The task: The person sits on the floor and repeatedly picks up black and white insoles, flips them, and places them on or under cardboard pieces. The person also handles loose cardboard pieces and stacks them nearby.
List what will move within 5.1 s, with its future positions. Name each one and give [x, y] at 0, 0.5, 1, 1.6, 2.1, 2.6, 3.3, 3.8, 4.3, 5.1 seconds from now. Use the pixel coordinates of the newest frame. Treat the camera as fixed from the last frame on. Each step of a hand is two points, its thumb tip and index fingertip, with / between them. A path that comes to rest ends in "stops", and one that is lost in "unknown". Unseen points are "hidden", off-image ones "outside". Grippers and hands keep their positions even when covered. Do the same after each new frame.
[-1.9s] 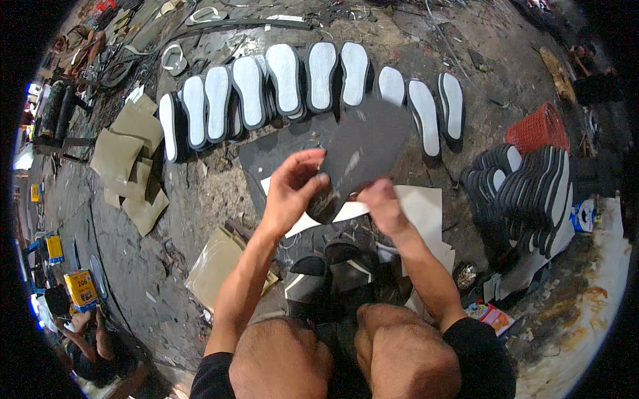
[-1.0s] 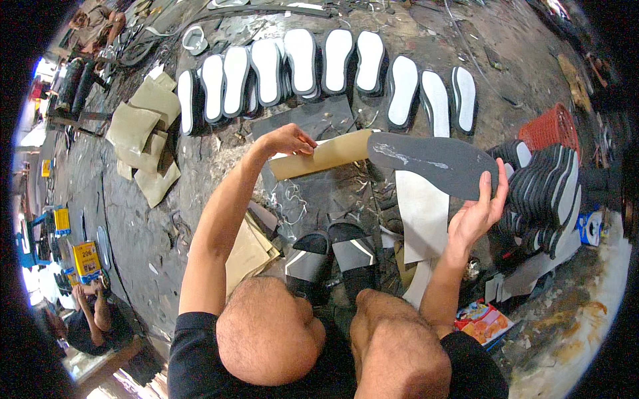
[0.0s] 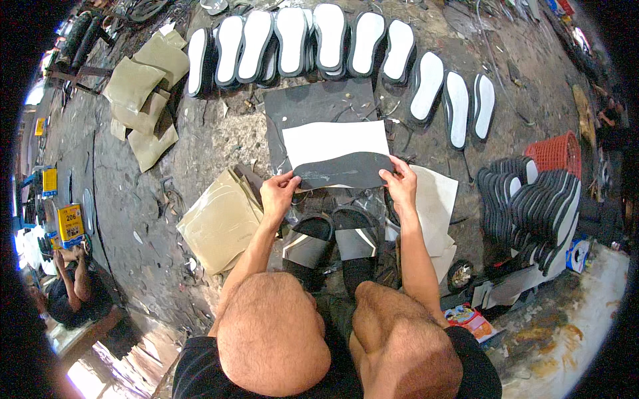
black and white insole: [342, 171] [345, 171] [350, 169] [382, 150] hidden hidden [314, 137] [323, 139] stops
black and white insole: [367, 44] [367, 44] [367, 44] [367, 44] [367, 44] [367, 44] [367, 44] [367, 44] [367, 30] [375, 160]
tan sheet with white backing: [335, 145] [335, 145] [333, 142] [365, 211] [378, 191] [372, 161] [326, 183] [326, 149] stops
left hand: [298, 178]/[290, 172] [305, 180]/[302, 167] [328, 186]/[335, 170] [336, 180]/[339, 151] [335, 243]/[344, 197] [337, 197]/[332, 168] [283, 167]/[295, 151] [330, 109]/[328, 97] [362, 85]/[360, 69] [335, 178]/[337, 158]
right hand: [381, 171]/[388, 154] [380, 171]/[388, 155] [379, 164]/[386, 151] [394, 177]/[405, 167] [418, 112]/[413, 110] [393, 94]/[446, 60] [350, 178]/[352, 148] [354, 81]/[357, 54] [363, 63]/[358, 43] [404, 138]/[419, 112]

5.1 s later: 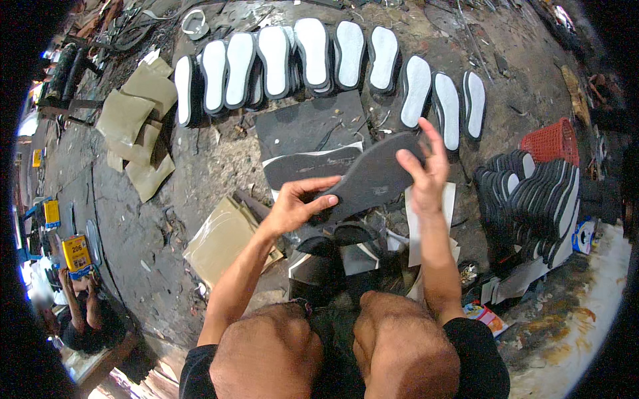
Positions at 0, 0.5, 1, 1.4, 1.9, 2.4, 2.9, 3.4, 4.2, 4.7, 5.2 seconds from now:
black and white insole: [310, 167] [310, 167] [310, 167] [310, 167] [310, 167] [314, 175] [323, 181] hidden hidden hidden hidden
black and white insole: [371, 180] [454, 167] [364, 175] [326, 197] [329, 197] [327, 198] [335, 203] hidden hidden hidden hidden
tan sheet with white backing: [313, 175] [316, 160] [318, 199] [318, 199] [318, 199] [319, 193] [332, 199] [235, 261] [215, 288] [252, 243] [318, 251]
left hand: [333, 199]/[334, 178] [305, 153]/[304, 150] [296, 192]/[304, 180] [286, 202]/[281, 196] [289, 205]/[284, 199] [286, 203]/[281, 197] [287, 216]/[288, 207] [237, 151]/[248, 152] [206, 147]/[236, 188] [211, 144]/[237, 145] [295, 208]/[289, 177]
right hand: [399, 154]/[412, 124] [502, 171]/[518, 163] [416, 162]/[426, 144] [364, 188]/[372, 166] [364, 191]/[373, 170] [361, 189]/[369, 171] [376, 187]/[379, 180] [293, 323]/[278, 315] [290, 239]/[295, 236] [271, 228]/[339, 125] [292, 228]/[305, 158]

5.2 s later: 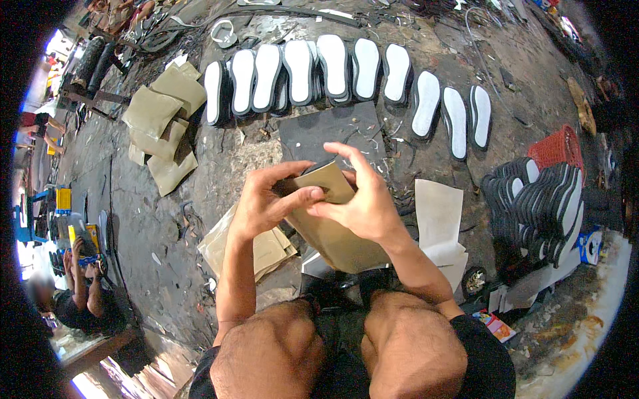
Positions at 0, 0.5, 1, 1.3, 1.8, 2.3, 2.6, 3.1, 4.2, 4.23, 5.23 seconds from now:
tan sheet with white backing: [334, 224] [336, 225] [349, 234] [349, 241] [333, 241] [151, 120] stops
tan sheet with white backing: [250, 247] [250, 247] [250, 247] [250, 247] [250, 247] [250, 247] [206, 268] [178, 277] [228, 244] [225, 247] [345, 187]
stack of tan sheets: [253, 250] [253, 250] [253, 250] [253, 250] [253, 250] [253, 250] [213, 269] [188, 278] [213, 274] [212, 276] [239, 235]
left hand: [314, 193]/[310, 168] [307, 181]/[303, 162] [330, 210]/[323, 183] [330, 203]/[327, 191] [309, 206]/[308, 199] [177, 228]/[169, 229] [219, 281]/[217, 275] [221, 275]/[213, 258] [231, 271]/[218, 258] [231, 271]/[216, 260] [219, 261]/[199, 251]
right hand: [311, 210]/[325, 149] [343, 195]/[340, 180] [345, 195]/[346, 180] [340, 193]/[340, 187] [340, 185]/[334, 177] [365, 167]/[362, 155] [287, 216]/[282, 205] [242, 294]/[239, 283] [269, 232]/[266, 235] [267, 235]/[264, 238] [397, 197]/[403, 183]

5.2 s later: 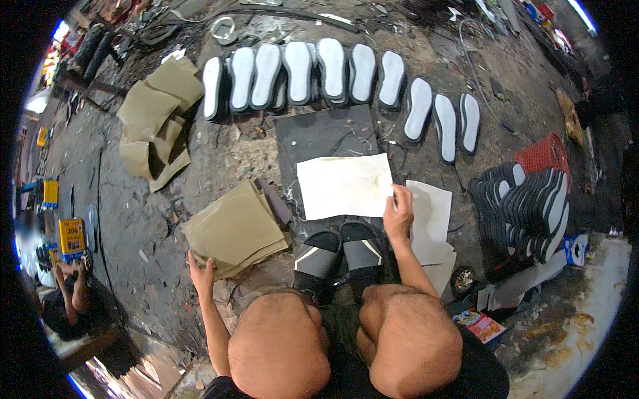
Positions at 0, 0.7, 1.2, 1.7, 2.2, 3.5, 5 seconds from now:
black and white insole: [332, 69] [332, 69] [348, 31] [422, 93] [462, 142] [354, 204] [369, 191]
tan sheet with white backing: [344, 187] [353, 188] [353, 188] [352, 187] [353, 176] [347, 178] [367, 198]
left hand: [213, 256]/[193, 245] [323, 100]/[319, 89] [350, 128]/[345, 110] [344, 192]/[349, 176] [335, 187]/[337, 179] [315, 206]/[307, 197] [330, 208]/[338, 201]
right hand: [392, 199]/[399, 186] [328, 101]/[335, 81] [355, 24]/[360, 28] [419, 113]/[420, 101] [448, 160]/[453, 149] [392, 202]/[396, 193] [416, 187]/[419, 165]

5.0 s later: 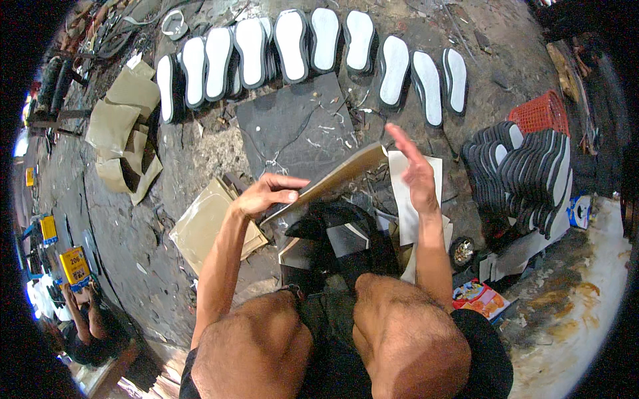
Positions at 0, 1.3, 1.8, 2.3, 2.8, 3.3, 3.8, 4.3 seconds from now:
tan sheet with white backing: [334, 182] [294, 136] [297, 137] [292, 140] [290, 150] [299, 148] [299, 146] [281, 144]
left hand: [296, 198]/[306, 186] [275, 173]/[289, 157] [267, 183]/[282, 159] [285, 195]/[274, 160] [294, 188]/[276, 165] [313, 236]/[282, 161] [278, 192]/[286, 164] [288, 199]/[282, 170]
right hand: [390, 162]/[391, 135] [325, 191]/[350, 130] [314, 202]/[300, 191] [319, 215]/[307, 207] [322, 224]/[311, 217] [340, 212]/[325, 205] [335, 202]/[321, 195] [331, 198]/[323, 190]

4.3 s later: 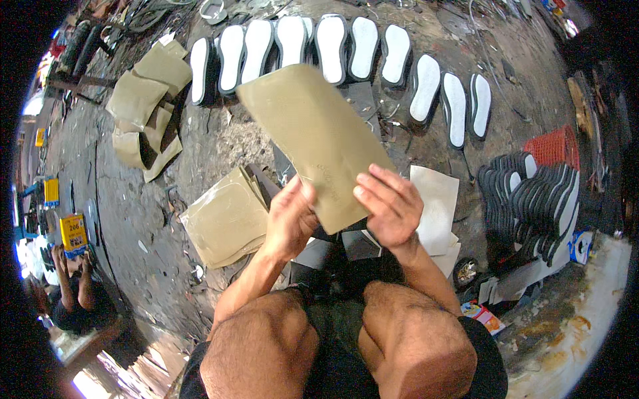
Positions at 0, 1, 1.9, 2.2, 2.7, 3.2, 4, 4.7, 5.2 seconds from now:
black and white insole: [332, 48] [332, 48] [325, 20] [355, 55] [398, 120] [339, 181] [335, 179] [335, 178] hidden
tan sheet with white backing: [318, 143] [329, 163] [329, 163] [329, 163] [329, 163] [329, 163] [329, 163] [331, 160] [260, 195]
left hand: [320, 196]/[315, 168] [322, 157]/[320, 148] [345, 97]/[339, 74] [342, 101]/[336, 75] [329, 206]/[314, 175] [300, 188]/[291, 179] [298, 185]/[287, 178] [278, 184]/[285, 179] [253, 92]/[264, 112]
right hand: [362, 201]/[358, 192] [349, 109]/[350, 85] [332, 49]/[322, 38] outside [377, 147]/[378, 139] [379, 181]/[386, 165] [372, 177]/[380, 165] [382, 180]/[385, 172] [308, 144]/[312, 113]

